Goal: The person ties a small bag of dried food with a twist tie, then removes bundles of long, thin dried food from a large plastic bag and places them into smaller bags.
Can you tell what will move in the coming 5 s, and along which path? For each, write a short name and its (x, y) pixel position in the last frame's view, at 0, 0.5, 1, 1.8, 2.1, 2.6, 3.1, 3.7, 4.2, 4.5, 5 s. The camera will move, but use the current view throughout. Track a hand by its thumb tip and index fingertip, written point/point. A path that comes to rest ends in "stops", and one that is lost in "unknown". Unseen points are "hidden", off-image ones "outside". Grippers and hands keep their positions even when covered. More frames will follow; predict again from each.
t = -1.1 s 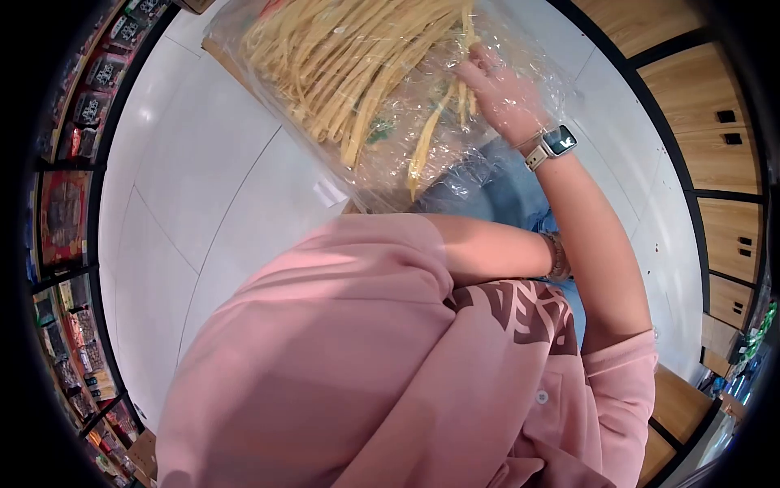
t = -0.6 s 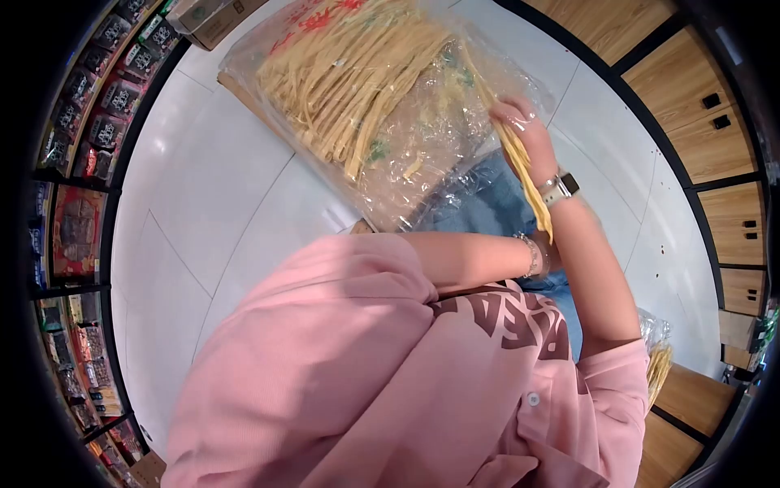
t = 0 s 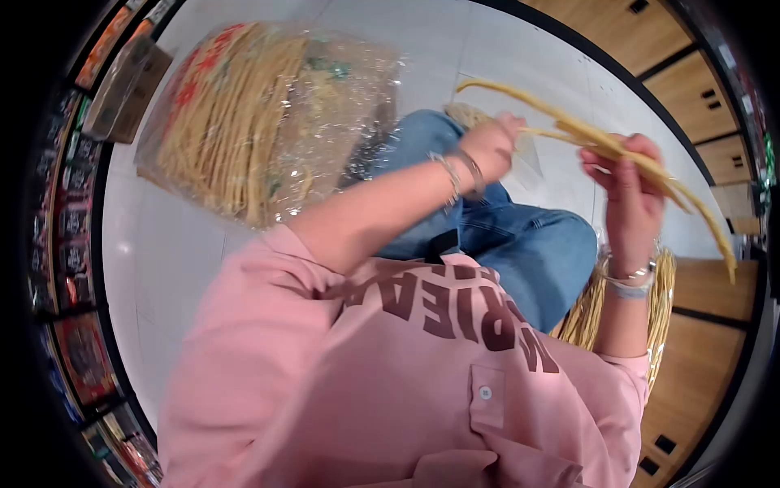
bunch of dried tofu sticks: (609, 144) (658, 130) (592, 73) (568, 62) (579, 68) (605, 87) (573, 95) hidden hidden hidden hidden
small clear bag of dried tofu sticks: (490, 137) (515, 117) (516, 119) (516, 120) (517, 123) (517, 119) (516, 121) (519, 139) stops
left hand: (505, 145)/(520, 131) (528, 90)/(543, 75) (545, 67)/(553, 60) (561, 74)/(553, 79) (551, 82)/(558, 77) (549, 79)/(557, 65) (550, 84)/(558, 68) (563, 117)/(570, 99) (560, 113)/(567, 92) (562, 111)/(568, 93) (567, 118)/(570, 96)
right hand: (623, 159)/(618, 141) (661, 127)/(651, 112) (613, 63)/(607, 70) (584, 75)/(585, 56) (600, 51)/(598, 53) (597, 86)/(591, 80) (583, 95)/(580, 87) (540, 124)/(538, 114) (533, 125)/(527, 115) stops

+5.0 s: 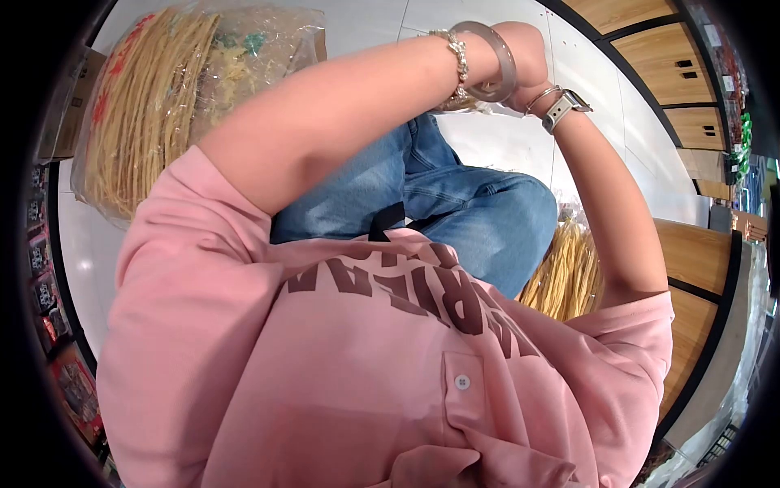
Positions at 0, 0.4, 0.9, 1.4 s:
left hand: (525, 77)/(529, 52) (521, 70)/(530, 53) (524, 79)/(532, 61) (521, 95)/(529, 69)
right hand: (480, 86)/(470, 71) (494, 88)/(495, 84) (486, 103)/(489, 100) (480, 101)/(489, 102)

